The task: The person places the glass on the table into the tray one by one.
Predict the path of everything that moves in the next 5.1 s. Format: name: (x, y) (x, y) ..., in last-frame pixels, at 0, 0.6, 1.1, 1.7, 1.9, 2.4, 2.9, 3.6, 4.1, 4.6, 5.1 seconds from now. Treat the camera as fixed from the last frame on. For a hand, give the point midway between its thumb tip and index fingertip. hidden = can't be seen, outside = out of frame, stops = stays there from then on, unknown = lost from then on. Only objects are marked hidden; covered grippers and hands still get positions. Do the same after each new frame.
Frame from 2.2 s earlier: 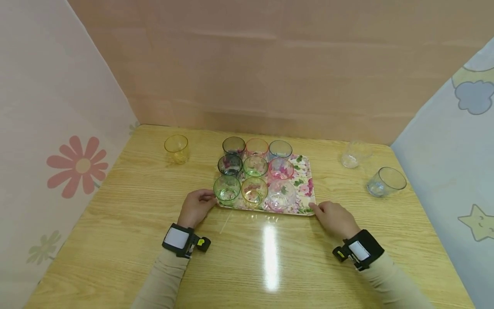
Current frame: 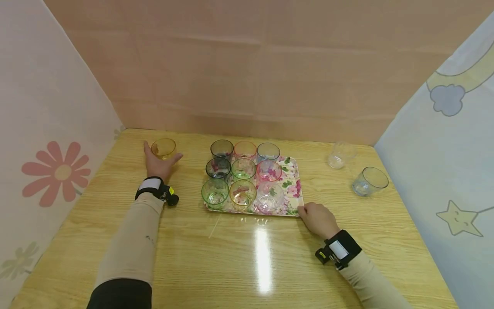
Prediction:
yellow glass: (164, 152) (168, 150) (168, 149) (183, 169) (188, 176) (210, 192) (265, 221) (274, 220) (271, 220) (290, 212) (306, 201)
left hand: (163, 146) (171, 146) (172, 144) (189, 165) (195, 176) (220, 193) (267, 216) (264, 211) (255, 207) (204, 185) (201, 194)
right hand: (307, 217) (306, 217) (307, 217) (306, 217) (306, 217) (316, 195) (303, 180) (287, 201) (276, 214) (294, 208) (314, 199)

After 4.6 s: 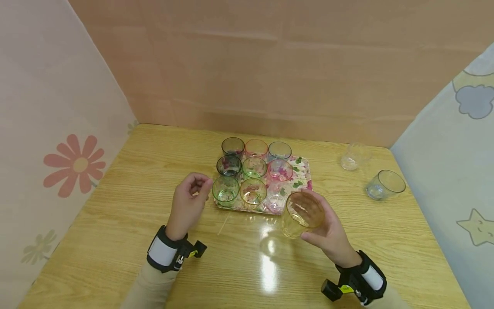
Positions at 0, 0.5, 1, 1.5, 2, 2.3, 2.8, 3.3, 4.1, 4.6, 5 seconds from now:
yellow glass: (302, 215) (319, 204) (326, 186) (323, 172) (316, 162) (312, 159) (306, 159) (302, 159) stops
left hand: (214, 183) (211, 191) (216, 194) stops
right hand: (306, 211) (327, 202) (334, 183) (332, 168) (325, 158) (320, 155) (312, 157) stops

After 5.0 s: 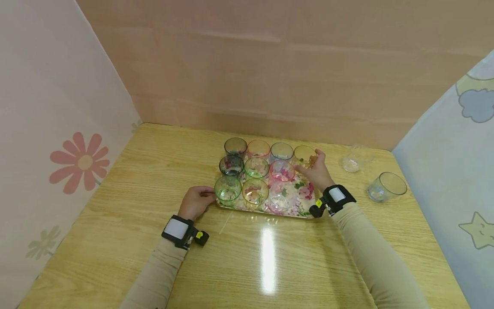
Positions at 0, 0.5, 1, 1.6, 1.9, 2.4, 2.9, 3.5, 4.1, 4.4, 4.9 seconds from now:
blue glass: (387, 187) (387, 187) (387, 187) (387, 187) (387, 187) (386, 187) (386, 187) (386, 188) (366, 181) (352, 179) (332, 180)
right hand: (312, 157) (330, 150) (373, 145) (433, 163) (419, 174) (404, 182) (393, 181) (391, 185) (371, 180) (356, 178) (336, 178)

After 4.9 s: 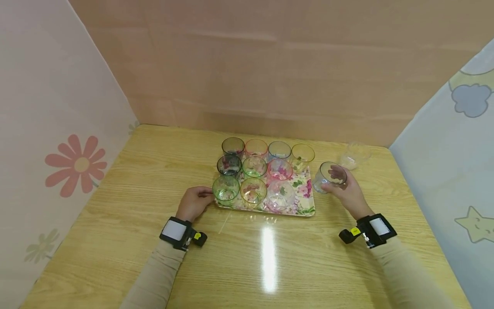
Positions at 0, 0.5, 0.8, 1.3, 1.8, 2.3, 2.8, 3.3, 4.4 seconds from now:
blue glass: (330, 178) (311, 177) (307, 178) stops
right hand: (334, 175) (316, 176) (310, 178) (308, 177) (307, 177) (307, 176) (308, 176) (326, 167) (391, 129)

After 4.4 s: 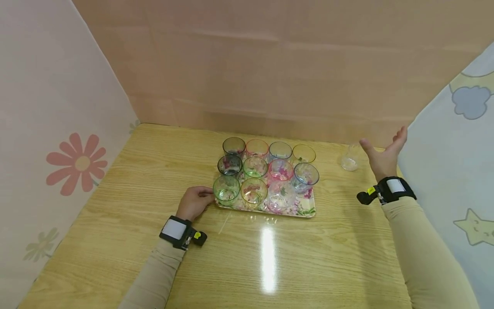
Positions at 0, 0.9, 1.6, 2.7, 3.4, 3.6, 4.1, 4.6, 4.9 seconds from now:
clear glass: (354, 157) (354, 157) (355, 159) (354, 167) (339, 189) (333, 192) (320, 201) (312, 201) (311, 201)
right hand: (393, 130) (377, 149) (364, 152) (361, 164) (345, 186) (338, 191) (322, 198) (312, 202) (310, 201)

